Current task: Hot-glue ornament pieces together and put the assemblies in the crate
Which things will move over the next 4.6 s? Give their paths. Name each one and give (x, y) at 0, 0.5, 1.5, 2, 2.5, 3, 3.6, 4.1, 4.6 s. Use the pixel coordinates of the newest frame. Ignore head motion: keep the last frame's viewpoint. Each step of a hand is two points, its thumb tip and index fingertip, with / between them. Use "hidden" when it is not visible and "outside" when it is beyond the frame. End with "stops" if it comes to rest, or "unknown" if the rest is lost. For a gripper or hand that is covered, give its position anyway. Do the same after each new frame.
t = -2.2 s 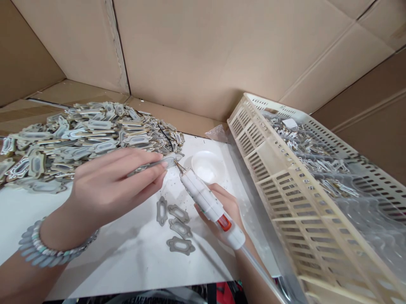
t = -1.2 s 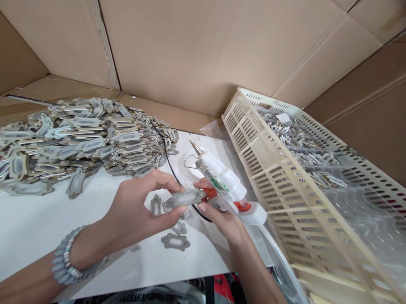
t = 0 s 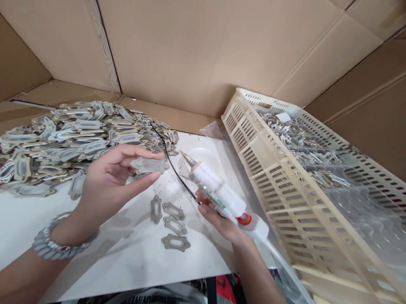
white hot glue gun: (223, 194) (202, 205) (198, 206) (199, 205) (206, 196) (211, 192) (213, 180) stops
grey ornament plaque: (150, 165) (145, 170) (143, 172) (141, 171) (140, 170) (135, 165) (122, 132) (120, 138) (128, 139)
left hand: (160, 173)/(152, 160) (154, 174)/(142, 168) (150, 174)/(150, 178) (149, 172)/(145, 175) (151, 172)/(143, 173) (149, 169)/(132, 149) (133, 132)/(120, 118) (131, 143)/(121, 129) (134, 144)/(118, 133)
right hand: (194, 204)/(198, 204) (188, 206)/(190, 210) (188, 207)/(188, 213) (191, 206)/(193, 213) (193, 199)/(201, 208) (194, 196)/(199, 203) (198, 187)/(209, 201) stops

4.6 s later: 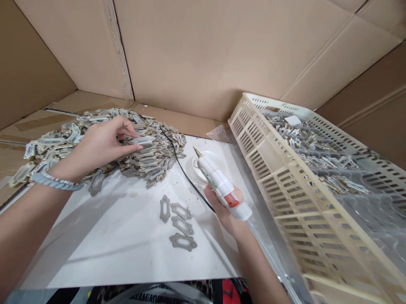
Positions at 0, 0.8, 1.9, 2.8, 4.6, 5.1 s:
white hot glue gun: (219, 182) (219, 183) (207, 199) (197, 205) (215, 187) (218, 184)
grey ornament plaque: (165, 209) (165, 209) (155, 172) (152, 170) (185, 216) (200, 227)
left hand: (148, 147)/(133, 136) (154, 202)/(172, 198) (154, 178)/(157, 176) (154, 175)/(153, 176) (164, 207)/(182, 201) (176, 223)/(189, 224)
right hand: (206, 189)/(216, 201) (204, 188)/(217, 201) (196, 201)/(201, 210) (195, 207)/(193, 212) (194, 219)/(184, 208) (210, 221)/(194, 217)

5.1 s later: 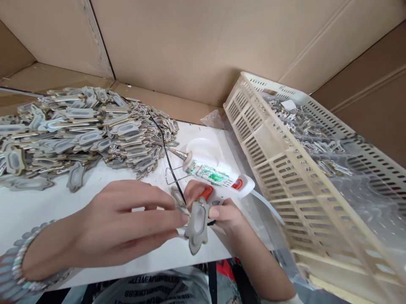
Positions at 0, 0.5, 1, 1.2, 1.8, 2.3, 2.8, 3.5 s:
white hot glue gun: (214, 175) (213, 178) (220, 194) (207, 205) (204, 204) stops
grey ornament plaque: (197, 225) (190, 223) (153, 183) (146, 177) (146, 180) stops
left hand: (170, 221)/(184, 221) (163, 215)/(189, 219) (123, 210)/(154, 187) (111, 206)/(151, 179) (114, 203)/(148, 184) (118, 198)/(151, 181) (118, 196)/(151, 187) (114, 197)/(156, 182)
right hand: (208, 216)/(189, 210) (201, 220)/(186, 205) (194, 200)/(197, 197) (193, 201)/(191, 200) (193, 198)/(191, 206) (191, 199)/(190, 207) (194, 201)/(190, 208) (195, 201)/(194, 210)

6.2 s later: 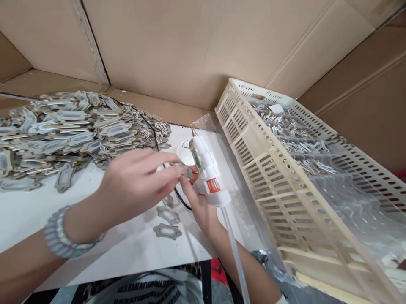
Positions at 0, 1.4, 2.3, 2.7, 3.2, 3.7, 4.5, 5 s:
white hot glue gun: (207, 169) (198, 170) (187, 191) (187, 190) (193, 181) (207, 168) (204, 164) (208, 168)
grey ornament plaque: (180, 171) (162, 177) (136, 151) (135, 152) (139, 152) (85, 105) hidden hidden
grey ornament plaque: (169, 199) (169, 199) (169, 199) (169, 199) (169, 199) (169, 199) (163, 198) (136, 163)
left hand: (176, 173)/(180, 172) (157, 178)/(163, 183) (138, 159)/(135, 160) (137, 160)/(134, 162) (140, 161)/(137, 161) (95, 101)/(81, 99) (155, 199)/(172, 194) (142, 168)/(144, 170)
right hand: (177, 176)/(177, 171) (172, 189)/(170, 178) (173, 193)/(178, 199) (173, 193)/(178, 198) (177, 187)/(182, 192) (187, 173)/(192, 182) (184, 172)/(190, 173) (187, 179)/(189, 181)

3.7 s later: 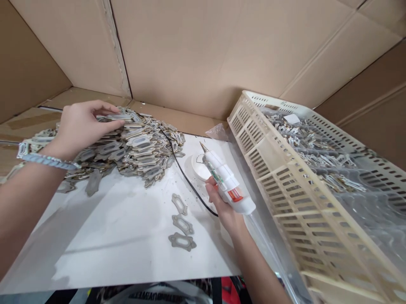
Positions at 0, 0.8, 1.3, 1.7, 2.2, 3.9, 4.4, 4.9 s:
white hot glue gun: (225, 179) (222, 175) (226, 180) (204, 204) (202, 207) (217, 187) (198, 206) (214, 188)
grey ornament plaque: (180, 203) (179, 206) (161, 171) (157, 167) (155, 170) (189, 219) (182, 245) (176, 241)
left hand: (126, 114)/(114, 113) (171, 206)/(187, 202) (163, 176)/(165, 178) (156, 174)/(156, 175) (156, 178)/(156, 181) (169, 219)/(192, 212) (162, 243)/(198, 258) (173, 221)/(181, 223)
right hand: (206, 183)/(210, 192) (203, 182)/(207, 182) (205, 189)/(207, 190) (196, 202)/(194, 209) (198, 202)/(195, 211) (200, 220)/(185, 210) (190, 237)/(185, 237) (197, 206)/(189, 200)

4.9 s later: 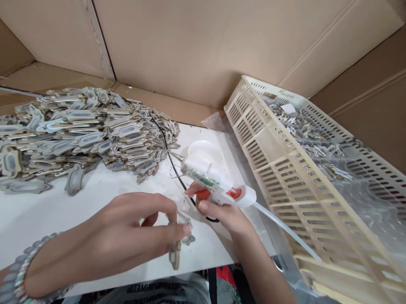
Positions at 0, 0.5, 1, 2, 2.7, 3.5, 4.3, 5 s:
white hot glue gun: (214, 183) (231, 172) (203, 209) (191, 209) (196, 201) (202, 183) (207, 178) (195, 203)
grey ornament plaque: (176, 245) (154, 175) (150, 164) (147, 167) (147, 165) (100, 99) hidden hidden
grey ornament plaque: (179, 220) (179, 220) (179, 220) (179, 220) (179, 220) (179, 220) (179, 220) (135, 166)
left hand: (171, 222)/(180, 224) (160, 176)/(162, 156) (151, 168)/(148, 167) (147, 169)/(146, 174) (148, 170)/(146, 176) (114, 94)/(98, 91) (173, 220)/(183, 219) (140, 164)/(139, 167)
right hand: (198, 205)/(187, 196) (208, 184)/(202, 182) (197, 195)/(192, 204) (195, 197)/(191, 204) (199, 192)/(193, 199) (202, 189)/(200, 191) (202, 183)/(203, 187) (192, 199)/(187, 204)

